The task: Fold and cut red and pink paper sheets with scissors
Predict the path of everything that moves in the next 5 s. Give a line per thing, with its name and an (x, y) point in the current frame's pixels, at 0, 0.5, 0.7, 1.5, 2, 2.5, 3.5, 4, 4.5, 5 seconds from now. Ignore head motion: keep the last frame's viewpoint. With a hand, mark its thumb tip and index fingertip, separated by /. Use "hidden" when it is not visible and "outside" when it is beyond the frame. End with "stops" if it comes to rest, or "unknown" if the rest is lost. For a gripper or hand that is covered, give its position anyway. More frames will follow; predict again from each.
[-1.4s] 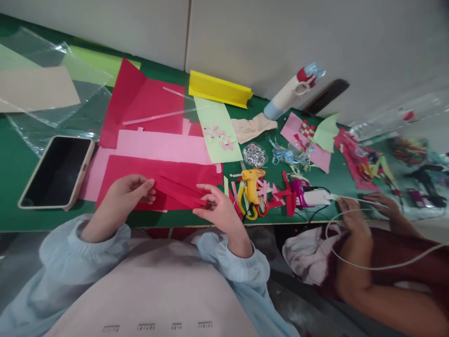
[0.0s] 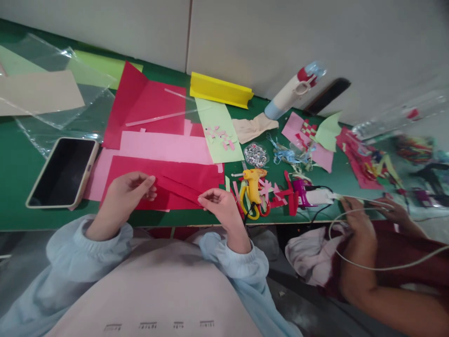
red rectangular paper sheet: (161, 181) (161, 181) (161, 181) (161, 181) (149, 179) (150, 184) (157, 203) stops
folded red paper strip: (182, 186) (188, 187) (203, 159) (203, 150) stops
loosely folded red paper strip: (177, 194) (179, 185) (184, 182) (181, 175) (185, 145) (195, 154) stops
left hand: (156, 177)/(153, 184) (159, 169)/(157, 176) (157, 163)/(157, 170) (157, 190)/(161, 189) (163, 207)/(169, 191) (164, 210)/(169, 197) (150, 245)/(155, 242) (152, 255)/(158, 252) (157, 256)/(165, 252) (156, 260)/(164, 256)
right hand: (197, 199)/(200, 199) (205, 189)/(209, 185) (214, 168)/(218, 166) (188, 180)/(186, 174) (193, 151)/(190, 145) (186, 179)/(186, 173) (183, 226)/(182, 213) (205, 229)/(204, 211) (215, 231)/(212, 219) (211, 226)/(207, 220)

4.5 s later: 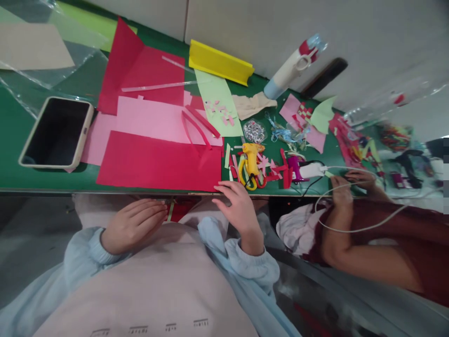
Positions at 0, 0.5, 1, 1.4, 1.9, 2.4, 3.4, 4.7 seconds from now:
scissors with yellow and red handles: (246, 168) (246, 168) (246, 168) (246, 168) (246, 168) (246, 168) (252, 169) (271, 165)
yellow hot glue gun: (252, 154) (252, 154) (252, 154) (252, 154) (252, 154) (259, 151) (277, 157) (277, 157)
left hand: (160, 219)/(168, 215) (159, 222)/(167, 218) (156, 218)/(163, 212) (173, 205)/(186, 191) (176, 200)/(185, 191) (173, 200)/(185, 191) (171, 201)/(185, 191) (199, 202)/(209, 194)
right hand: (215, 197)/(213, 187) (212, 194)/(208, 188) (211, 194)/(208, 189) (212, 193)/(211, 186) (258, 171)/(261, 169) (260, 163)/(266, 159) (255, 181)/(260, 167) (262, 175)/(272, 155)

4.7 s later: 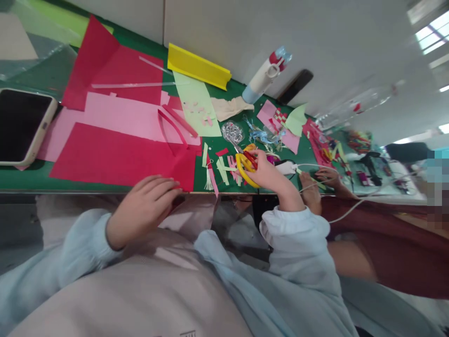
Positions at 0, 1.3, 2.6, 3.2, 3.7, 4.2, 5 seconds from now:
scissors with yellow and red handles: (243, 162) (264, 170) (174, 184) (155, 190) (160, 189) (191, 185) (215, 228)
left hand: (171, 200)/(183, 192) (221, 161)/(217, 158) (156, 200)/(173, 187) (153, 197)/(172, 177) (153, 197)/(172, 178) (150, 192)/(149, 196) (148, 204)/(164, 191)
right hand: (238, 172)/(247, 154) (258, 182)/(256, 168) (172, 202)/(187, 170) (171, 200)/(169, 170) (170, 198)/(171, 168) (189, 202)/(208, 172) (217, 246)/(208, 222)

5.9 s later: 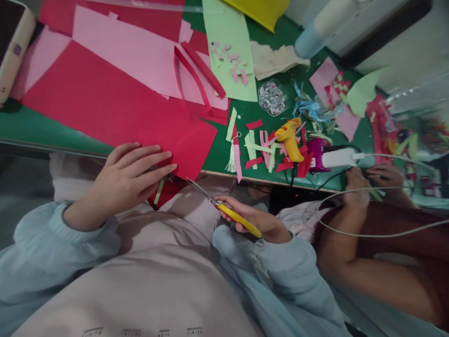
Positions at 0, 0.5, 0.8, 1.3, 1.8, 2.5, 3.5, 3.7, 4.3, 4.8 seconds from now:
scissors with yellow and red handles: (220, 207) (216, 200) (215, 200) (216, 197) (215, 198) (217, 196) stops
left hand: (155, 177)/(179, 167) (158, 184)/(162, 183) (150, 177)/(167, 163) (151, 172)/(171, 161) (149, 172)/(170, 161) (150, 172)/(171, 161) (150, 174)/(174, 159) stops
right hand: (233, 230)/(212, 201) (228, 222)/(209, 196) (226, 221)/(207, 196) (225, 217)/(208, 194) (222, 217)/(207, 193) (222, 215)/(209, 191) (226, 212)/(211, 190) stops

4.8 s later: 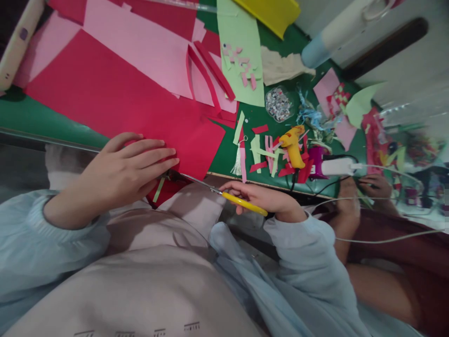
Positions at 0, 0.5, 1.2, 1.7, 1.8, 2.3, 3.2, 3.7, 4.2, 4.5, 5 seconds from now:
scissors with yellow and red handles: (224, 195) (226, 194) (226, 199) (225, 198) (224, 198) (224, 198) (243, 214) (206, 146) (190, 147) (189, 148) (194, 154)
left hand: (157, 174)/(184, 160) (156, 174)/(184, 162) (159, 177)/(187, 167) (159, 177)/(187, 167) (159, 177)/(187, 168) (159, 177)/(185, 168) (150, 183)/(151, 180) (198, 189)/(193, 188) (195, 183)/(188, 189) (185, 186)/(178, 189) (171, 198)/(159, 199)
right hand: (231, 212)/(218, 194) (231, 210)/(220, 194) (233, 217)/(221, 198) (234, 218)/(219, 197) (232, 216)/(218, 197) (231, 215)/(219, 198) (251, 246)/(234, 206) (202, 171)/(202, 147) (193, 170)/(193, 146) (193, 170)/(192, 147) (195, 177)/(193, 147)

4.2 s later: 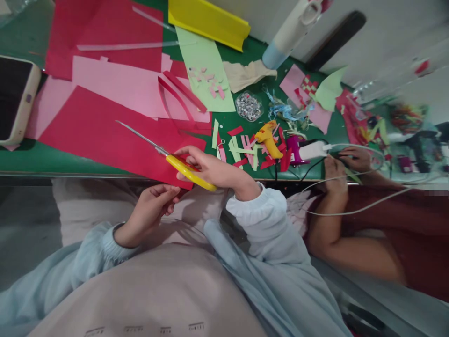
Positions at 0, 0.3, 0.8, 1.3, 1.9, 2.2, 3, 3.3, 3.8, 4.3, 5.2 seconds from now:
red rectangular paper sheet: (121, 133) (121, 133) (121, 133) (116, 133) (124, 135) (127, 135) (127, 135) (125, 130) (124, 129) (125, 131) (130, 138)
scissors with yellow and red handles: (171, 160) (171, 161) (177, 166) (175, 165) (185, 157) (199, 151) (234, 144) (238, 145) stops
left hand: (182, 189)/(178, 195) (175, 194)/(171, 198) (166, 206)/(155, 209) (128, 186)/(142, 171) (145, 177)/(156, 160) (152, 174)/(160, 156) (154, 170)/(161, 155) (154, 167)/(168, 135) (134, 173)/(139, 133) (128, 179)/(145, 149) (132, 203)/(146, 188)
right hand: (176, 179)/(175, 159) (176, 179)/(174, 159) (178, 184)/(174, 160) (174, 180)/(177, 143) (189, 170)/(192, 136) (204, 161)/(208, 143) (232, 152)/(238, 139) (189, 155)/(185, 124) (158, 165)/(145, 140) (147, 177)/(139, 160) (150, 210)/(144, 207)

